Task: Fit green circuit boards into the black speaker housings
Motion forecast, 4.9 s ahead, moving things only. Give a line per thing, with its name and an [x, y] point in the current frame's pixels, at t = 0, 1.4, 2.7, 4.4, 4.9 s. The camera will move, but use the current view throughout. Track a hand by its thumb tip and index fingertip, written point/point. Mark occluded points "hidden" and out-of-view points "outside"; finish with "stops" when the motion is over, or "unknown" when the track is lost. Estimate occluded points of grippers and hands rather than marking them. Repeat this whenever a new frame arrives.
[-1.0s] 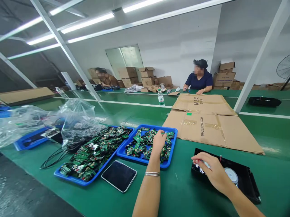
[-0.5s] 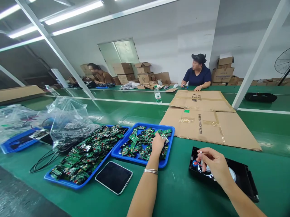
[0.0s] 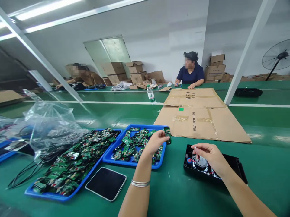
green circuit board: [168, 135] [186, 136] [194, 142] [48, 151] [118, 128]
left hand: [170, 136]/[165, 138] [184, 136]/[185, 134] [193, 147]/[196, 138] [33, 163]/[36, 156] [114, 130]/[113, 132]
right hand: [194, 149]/[191, 149] [198, 143]/[194, 146] [198, 140]/[194, 143] [128, 91]/[126, 92] [174, 191]/[166, 166]

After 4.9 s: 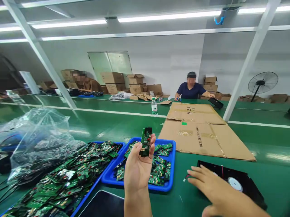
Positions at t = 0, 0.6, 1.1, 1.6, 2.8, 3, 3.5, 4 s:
green circuit board: [146, 142] [199, 156] [201, 158] [200, 159] [202, 163] [202, 164] [229, 188] [217, 170]
left hand: [142, 143]/[142, 146] [201, 159]/[201, 152] [205, 163]/[204, 153] [205, 166]/[200, 153] [207, 172]/[203, 162] [206, 174]/[202, 159] [233, 194]/[227, 182] [221, 172]/[219, 165]
right hand: [199, 215]/[186, 184] [206, 157]/[203, 159] [206, 158]/[204, 160] [205, 160]/[205, 164] [208, 163]/[203, 166] [217, 165]/[213, 160] [237, 187]/[227, 187] [229, 179]/[226, 182]

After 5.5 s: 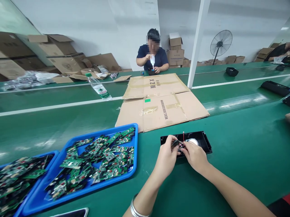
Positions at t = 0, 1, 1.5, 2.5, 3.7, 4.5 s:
green circuit board: [177, 146] [175, 143] [177, 145] [182, 147] [181, 145] [184, 146]
left hand: [179, 145]/[179, 144] [176, 145]/[178, 140] [178, 146]/[180, 140] [178, 148]/[182, 148] [183, 149]/[181, 142] [182, 150]/[183, 148]
right hand: [182, 147]/[181, 147] [185, 146]/[184, 148] [187, 146]/[184, 149] [184, 149]/[182, 144] [187, 147]/[183, 146] [189, 145]/[186, 147]

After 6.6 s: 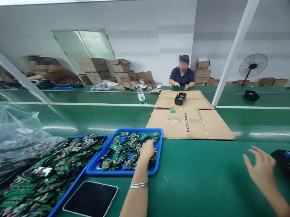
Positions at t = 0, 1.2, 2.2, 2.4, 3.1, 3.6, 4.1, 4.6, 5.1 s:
black speaker housing: [180, 98] [178, 103] [190, 134] [194, 145] [207, 165] stops
green circuit board: hidden [114, 135] [127, 134] [140, 136] [168, 144] [173, 145] [179, 149] [180, 149] [182, 150]
left hand: [155, 147]/[155, 141] [110, 133]/[122, 132] [123, 136]/[132, 133] [143, 141]/[142, 132] [169, 141]/[169, 139] [175, 140]/[172, 139] [181, 146]/[178, 144] [181, 149]/[180, 147] [185, 154]/[183, 145]
right hand: [247, 157]/[247, 151] [175, 111]/[177, 110] unknown

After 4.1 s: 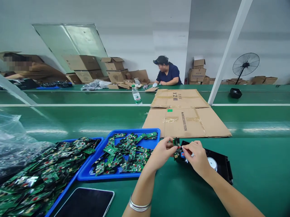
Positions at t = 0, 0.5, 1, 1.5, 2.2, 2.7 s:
green circuit board: [177, 149] [178, 149] [180, 150] [180, 153] [193, 161] [189, 149]
left hand: [179, 146]/[175, 144] [179, 149]/[178, 147] [183, 154]/[180, 145] [183, 159]/[183, 154] [194, 165]/[193, 156] [192, 152]/[191, 147]
right hand: [184, 148]/[182, 152] [182, 149]/[181, 151] [185, 149]/[182, 149] [185, 152]/[181, 152] [208, 162]/[201, 162] [198, 153]/[197, 156]

